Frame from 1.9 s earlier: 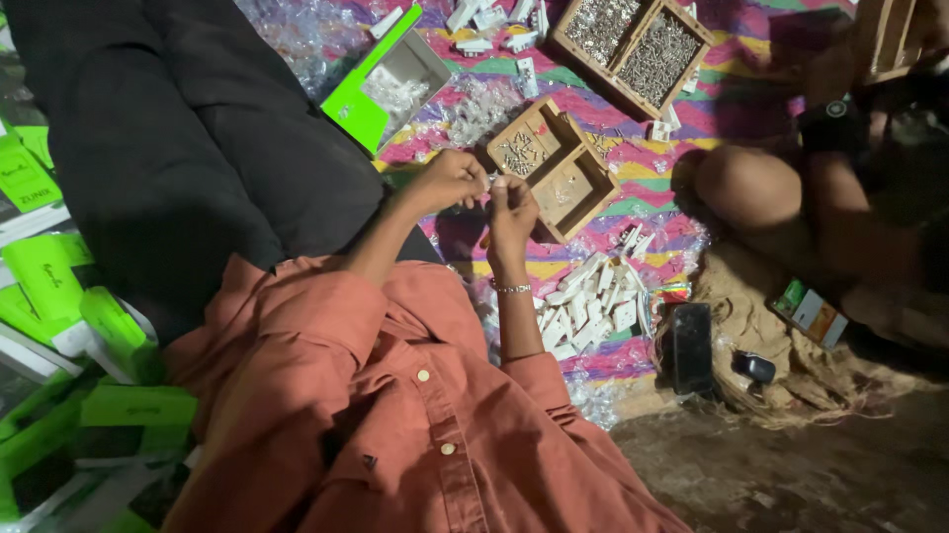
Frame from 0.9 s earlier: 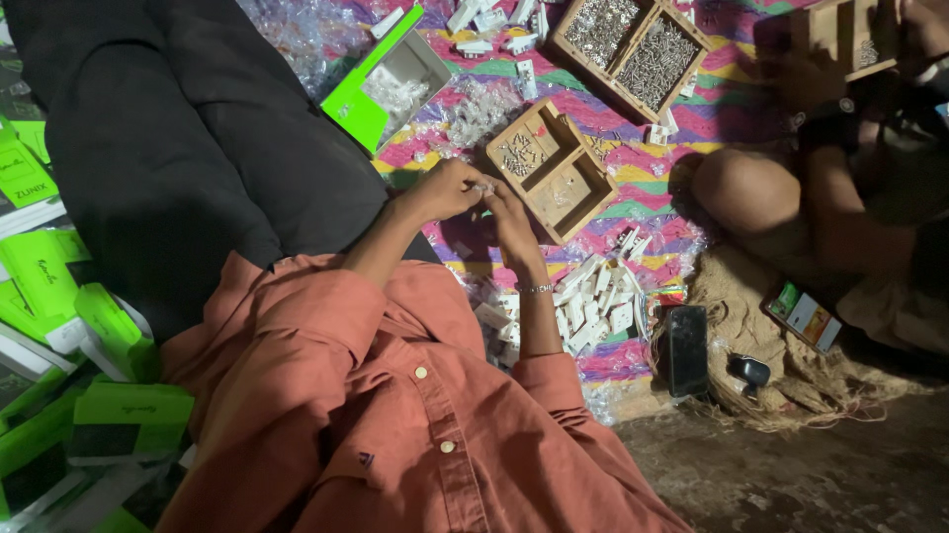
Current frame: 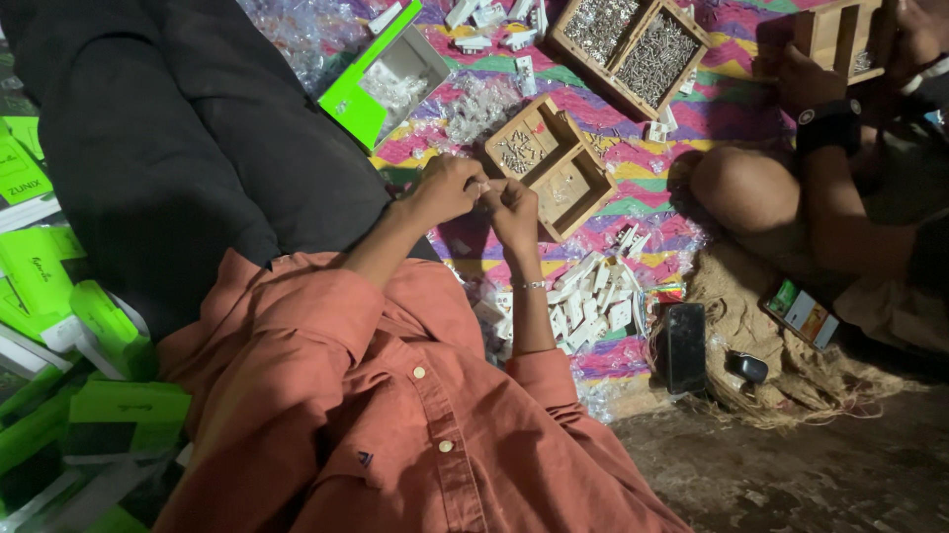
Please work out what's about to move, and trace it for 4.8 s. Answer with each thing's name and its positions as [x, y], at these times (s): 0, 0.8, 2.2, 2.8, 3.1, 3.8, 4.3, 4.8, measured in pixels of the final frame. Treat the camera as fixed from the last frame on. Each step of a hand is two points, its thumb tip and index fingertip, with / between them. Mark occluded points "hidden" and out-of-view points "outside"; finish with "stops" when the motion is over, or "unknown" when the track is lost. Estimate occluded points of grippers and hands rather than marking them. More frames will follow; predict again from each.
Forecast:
white plastic switch part: [483, 187] [482, 154] [488, 178] [560, 118] [545, 136] stops
left hand: [482, 186]/[479, 182] [474, 160]/[464, 169] [485, 182]/[492, 142] [486, 170]/[484, 153] [481, 172]/[478, 158] [476, 173]/[473, 160] [477, 172]/[474, 161] [461, 166]/[461, 152]
right hand: [483, 185]/[482, 188] [482, 153]/[484, 157] [492, 180]/[483, 177] [541, 127]/[545, 119] [532, 133]/[540, 131] [539, 137]/[539, 134] [537, 142]/[538, 132] [541, 139]/[546, 152]

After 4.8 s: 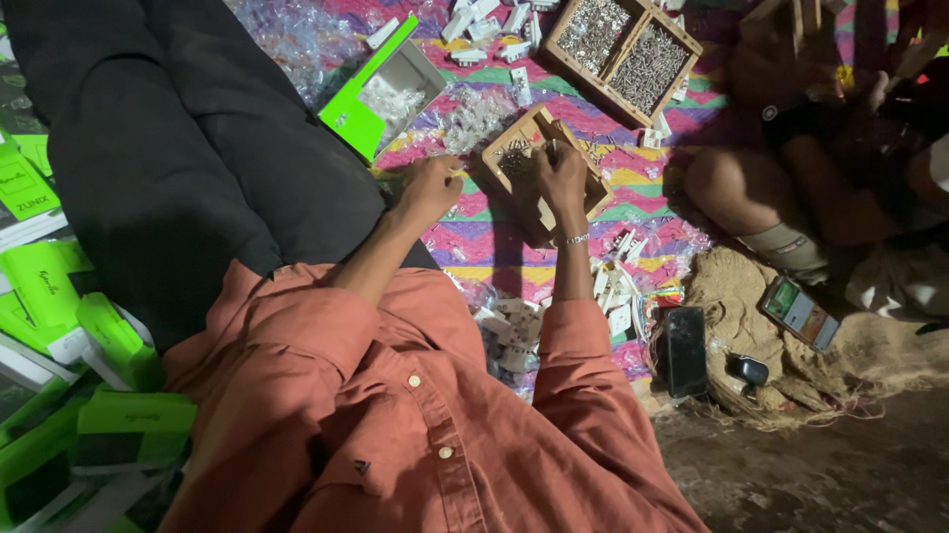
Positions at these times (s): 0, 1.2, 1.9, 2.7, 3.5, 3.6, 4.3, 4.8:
small orange-handled screwdriver: hidden hidden hidden [481, 247] [500, 242] [501, 242] [493, 241] hidden
white plastic switch part: hidden hidden [487, 271] [488, 193] [484, 189] [484, 194] [498, 180] [483, 190]
left hand: [460, 176]/[459, 162] [468, 186]/[453, 189] [464, 154]/[465, 163] [471, 189]/[469, 188] [484, 183]/[481, 189] [489, 182]/[477, 192] [482, 183]/[480, 179] [478, 186]/[487, 183]
right hand: [537, 148]/[543, 161] [519, 165]/[522, 166] [490, 264]/[505, 263] [487, 194]/[485, 195] [482, 193]/[482, 182] [482, 196]/[480, 186] [511, 176]/[500, 184] [487, 198]/[490, 174]

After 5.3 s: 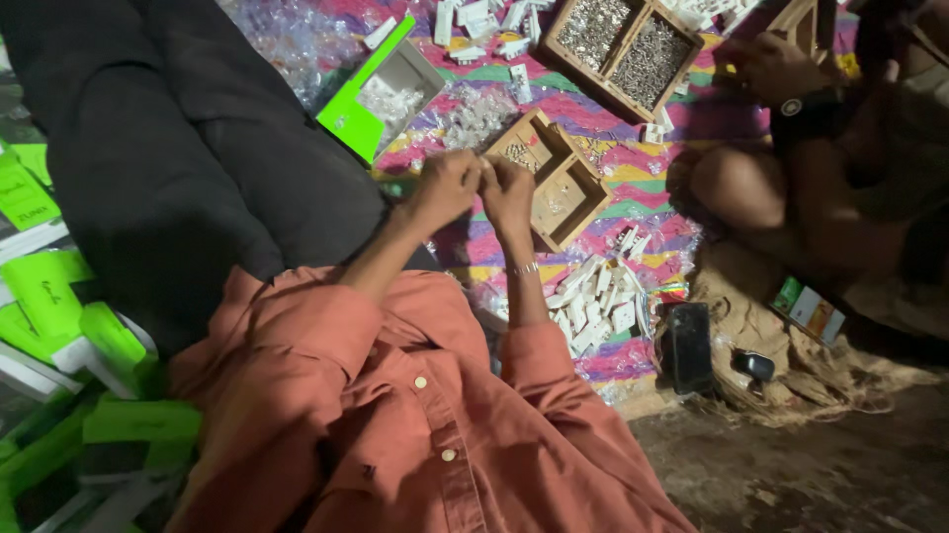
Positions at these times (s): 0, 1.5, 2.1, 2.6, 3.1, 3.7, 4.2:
white plastic switch part: [483, 163] [529, 144] [510, 193] [503, 198] [500, 195] [499, 190] hidden
left hand: [476, 167]/[472, 170] [510, 147]/[518, 134] [495, 180]/[503, 174] [495, 186]/[502, 180] [487, 179]/[498, 175] [489, 182]/[500, 164] [465, 137]/[462, 140]
right hand: [482, 161]/[475, 159] [530, 149]/[538, 128] [507, 203]/[509, 193] [499, 203]/[504, 194] [498, 201]/[503, 195] [500, 201]/[523, 175] [497, 257]/[504, 255]

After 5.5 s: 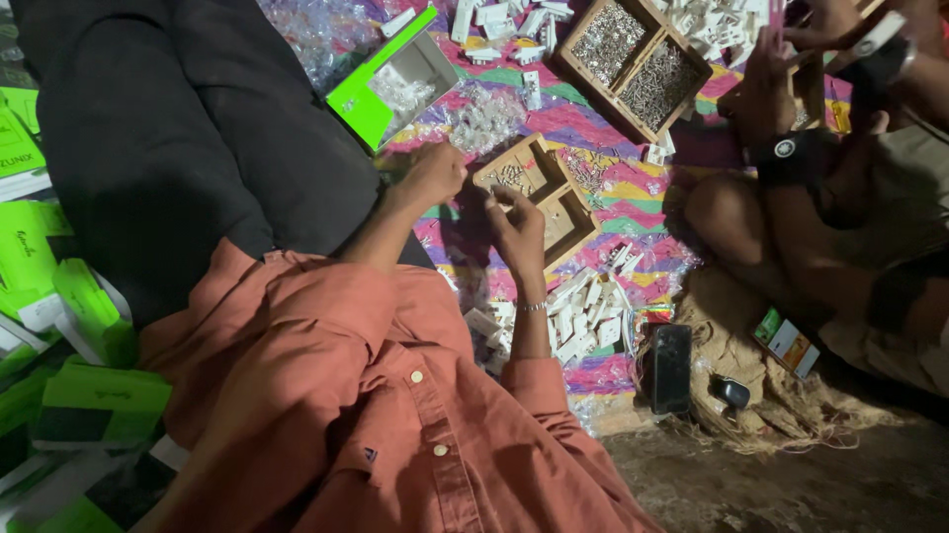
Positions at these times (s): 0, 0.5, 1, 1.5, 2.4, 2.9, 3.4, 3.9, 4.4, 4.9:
small orange-handled screwdriver: hidden hidden hidden [495, 249] [518, 243] hidden hidden hidden hidden hidden
white plastic switch part: [492, 197] [487, 184] [501, 189] [513, 178] [514, 186] [504, 183] [505, 187] [504, 188] [506, 183] hidden
left hand: [465, 170]/[457, 176] [476, 158]/[481, 158] [491, 188]/[492, 185] [490, 153]/[493, 150] [503, 181]/[502, 183] [500, 176]/[499, 181] [494, 190]/[491, 182] [498, 187]/[488, 186] [501, 178]/[496, 181] [507, 182]/[499, 187]
right hand: [491, 201]/[492, 189] [489, 186]/[493, 182] [505, 191]/[498, 188] [514, 182]/[506, 184] [518, 185]/[505, 183] [513, 194]/[518, 174] [506, 189]/[506, 189] [509, 198]/[509, 185] [506, 186]/[510, 181] [605, 194]/[594, 205]

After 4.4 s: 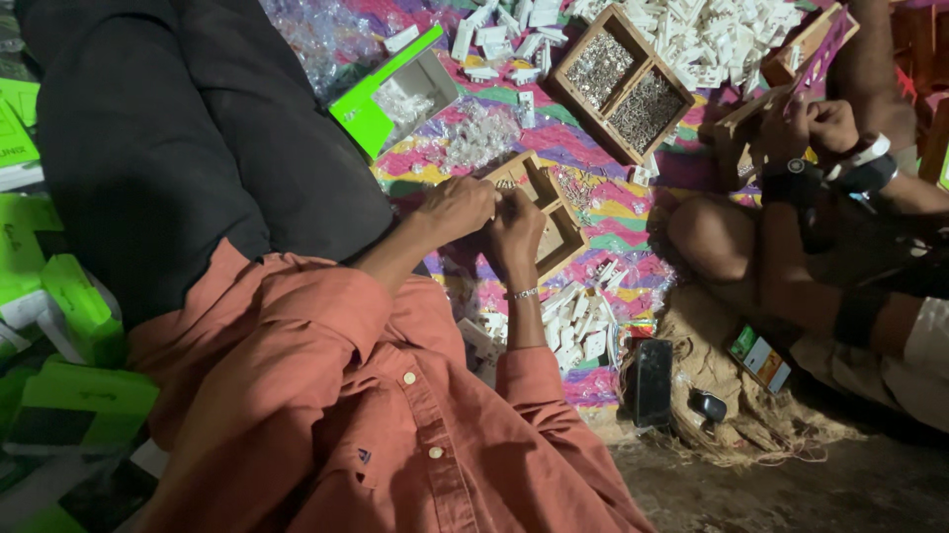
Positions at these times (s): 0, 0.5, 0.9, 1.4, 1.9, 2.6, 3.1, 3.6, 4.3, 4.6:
small orange-handled screwdriver: hidden hidden [486, 237] [500, 250] [514, 262] hidden hidden [460, 230] hidden hidden
white plastic switch part: hidden hidden hidden [518, 196] [489, 198] [485, 197] [560, 184] hidden hidden hidden
left hand: [492, 192]/[487, 195] [498, 197]/[490, 201] [480, 164]/[476, 169] [484, 176]/[485, 174] [480, 192]/[482, 190] [468, 190]/[479, 189] [488, 193]/[485, 190] [469, 165]/[466, 180] [497, 193]/[497, 189] [494, 192]/[492, 191]
right hand: [497, 200]/[500, 195] [592, 212]/[582, 222] [479, 237]/[467, 244] [519, 193]/[521, 186] [494, 199]/[491, 191] [491, 204]/[482, 192] [558, 185]/[547, 186] [471, 213]/[474, 210] [504, 194]/[501, 193] [517, 193]/[514, 194]

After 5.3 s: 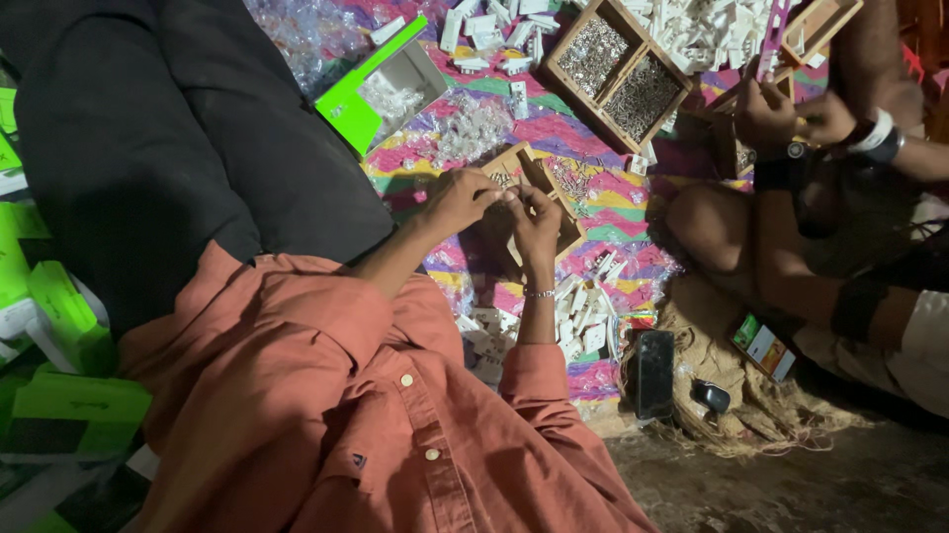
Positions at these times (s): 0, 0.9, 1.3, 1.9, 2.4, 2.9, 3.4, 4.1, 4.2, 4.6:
small wooden tray of screws: [519, 210] [519, 210] [519, 210] [519, 210] [519, 210] [519, 210] [522, 209] [504, 236] stops
white plastic switch part: hidden hidden hidden [505, 198] [520, 187] hidden hidden hidden hidden hidden
white plastic switch part: hidden hidden hidden hidden hidden [496, 237] [495, 217] [480, 249] [486, 247] [508, 226]
left hand: [497, 194]/[499, 190] [497, 189]/[491, 193] [511, 214]/[510, 208] [500, 200]/[499, 195] [510, 187]/[508, 184] [445, 162]/[450, 146] [433, 198]/[435, 190] [435, 163]/[439, 163] [436, 161]/[436, 157] [449, 163]/[457, 160]
right hand: [509, 196]/[509, 193] [506, 201]/[510, 196] [585, 232]/[577, 227] [505, 202]/[507, 189] [522, 200]/[527, 191] [507, 242]/[499, 229] [482, 231]/[500, 218] [479, 258]/[487, 271] [482, 252]/[489, 262] [502, 228]/[504, 219]

